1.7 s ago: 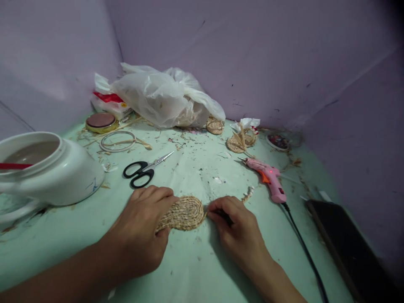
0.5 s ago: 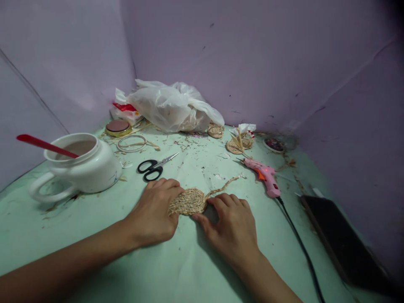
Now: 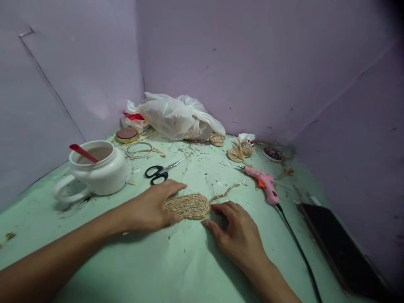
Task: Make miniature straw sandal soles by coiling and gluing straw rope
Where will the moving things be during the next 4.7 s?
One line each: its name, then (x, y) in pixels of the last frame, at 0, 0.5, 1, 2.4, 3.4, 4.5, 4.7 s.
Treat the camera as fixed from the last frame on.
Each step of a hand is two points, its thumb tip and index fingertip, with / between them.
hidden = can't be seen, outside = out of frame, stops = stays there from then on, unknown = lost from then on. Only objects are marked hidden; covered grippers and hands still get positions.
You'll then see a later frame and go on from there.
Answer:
left hand: (177, 213)/(186, 188) (172, 194)/(175, 199) (182, 208)/(185, 204) (191, 215)/(196, 210) (193, 220)/(194, 211) (180, 216)/(182, 207) (180, 218)/(184, 205)
right hand: (208, 219)/(212, 210) (210, 217)/(199, 215) (236, 202)/(232, 201) (207, 220)/(201, 217) (217, 217)/(211, 209) (198, 218)/(196, 211) (196, 221)/(194, 213)

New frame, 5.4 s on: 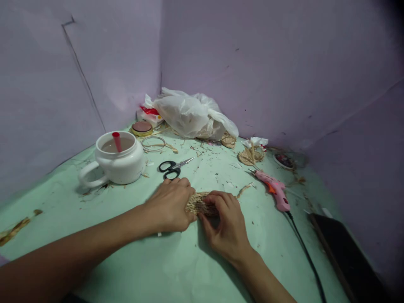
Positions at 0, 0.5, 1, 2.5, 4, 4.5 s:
left hand: (194, 215)/(194, 205) (196, 212)/(197, 202) (193, 209)/(193, 210) (199, 214)/(200, 209) (204, 210)/(207, 197) (187, 212)/(191, 192)
right hand: (205, 214)/(204, 203) (203, 213)/(197, 202) (202, 211)/(195, 204) (208, 194)/(202, 195) (218, 214)/(210, 212) (243, 206)/(238, 203)

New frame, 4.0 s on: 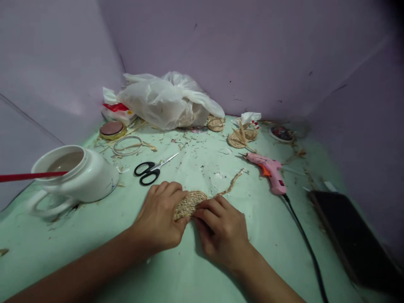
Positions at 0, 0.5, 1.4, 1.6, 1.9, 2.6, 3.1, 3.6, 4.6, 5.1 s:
oval coiled straw sole with rope tail: (185, 205) (180, 207) (183, 245) (183, 243) (182, 246) (185, 211) (181, 212) (180, 212) (183, 205) (183, 206)
pink hot glue gun: (267, 167) (267, 167) (267, 167) (267, 167) (267, 167) (267, 167) (268, 166) (281, 172) (267, 231) (263, 230)
left hand: (187, 214)/(191, 197) (168, 220)/(173, 195) (173, 218)/(161, 233) (172, 219)/(162, 232) (171, 217)/(159, 232) (190, 227)/(183, 203) (164, 223)/(188, 203) (163, 218)/(188, 201) (168, 210)/(190, 193) (169, 210)/(191, 194)
right hand: (200, 218)/(192, 218) (228, 204)/(223, 200) (212, 238)/(195, 223) (201, 254)/(178, 232) (203, 247)/(183, 232) outside (273, 181)/(279, 184) (272, 203)/(270, 193) (269, 254)/(262, 250) (265, 252)/(256, 244)

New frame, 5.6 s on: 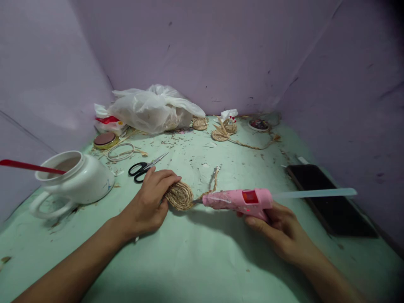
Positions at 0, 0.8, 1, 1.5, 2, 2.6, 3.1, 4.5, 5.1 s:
oval coiled straw sole with rope tail: (174, 193) (176, 195) (176, 197) (177, 199) (178, 200) (178, 202) (180, 204) (174, 204) (175, 201)
pink hot glue gun: (243, 202) (245, 200) (245, 199) (245, 200) (245, 199) (244, 199) (243, 200) (243, 153) (243, 153)
left hand: (160, 199)/(179, 180) (160, 199)/(182, 184) (160, 199)/(183, 185) (163, 200)/(187, 184) (165, 199)/(190, 181) (165, 198)/(188, 183) (166, 199)/(190, 186) (163, 209)/(188, 187) (182, 214)/(179, 209)
right hand: (244, 217)/(247, 223) (245, 214)/(242, 215) (246, 213)/(243, 215) (246, 212)/(246, 219) (245, 213)/(247, 220) (245, 214)/(249, 222) (244, 213)/(252, 223) (203, 222)/(202, 221) (207, 218)/(205, 224)

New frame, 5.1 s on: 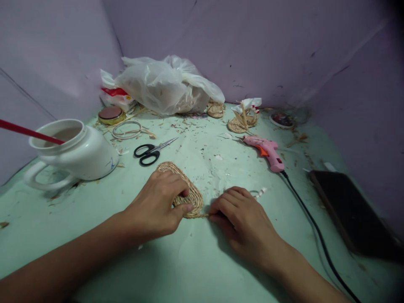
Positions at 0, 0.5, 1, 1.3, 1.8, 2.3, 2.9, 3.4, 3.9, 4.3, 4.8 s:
left hand: (189, 205)/(186, 199) (187, 219)/(186, 201) (186, 217)/(188, 200) (186, 218)/(187, 200) (190, 214)/(187, 203) (187, 202)/(185, 200) (185, 194)/(189, 175) (185, 203)/(189, 177) stops
right hand: (217, 214)/(214, 220) (215, 208)/(210, 212) (210, 198)/(209, 202) (208, 196)/(208, 196) (205, 193)/(207, 192) (202, 190)/(209, 186) (195, 210)/(200, 205) (195, 212)/(198, 212) (202, 207)/(198, 212) (199, 207)/(199, 212) (196, 200)/(197, 205)

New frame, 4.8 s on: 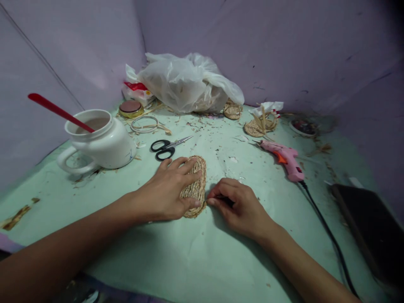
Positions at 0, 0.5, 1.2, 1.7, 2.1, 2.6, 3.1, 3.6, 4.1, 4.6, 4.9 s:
oval coiled straw sole with rope tail: (193, 186) (193, 186) (194, 186) (193, 186) (191, 186) (197, 191) (200, 195) (202, 194) (209, 196) stops
left hand: (197, 201)/(204, 179) (196, 199)/(205, 179) (196, 200)/(204, 177) (198, 201)/(204, 178) (187, 168)/(188, 167) (191, 200)/(194, 201) (193, 200)/(203, 182) (201, 203)/(205, 188) (209, 200)/(215, 194) stops
right hand: (210, 199)/(210, 204) (206, 195)/(209, 197) (210, 189)/(210, 190) (207, 188)/(209, 188) (225, 199)/(223, 197) (201, 214)/(217, 198) (215, 220)/(234, 189) (221, 216)/(232, 179) (236, 210)/(227, 205) (239, 208)/(227, 207) (234, 207)/(229, 209)

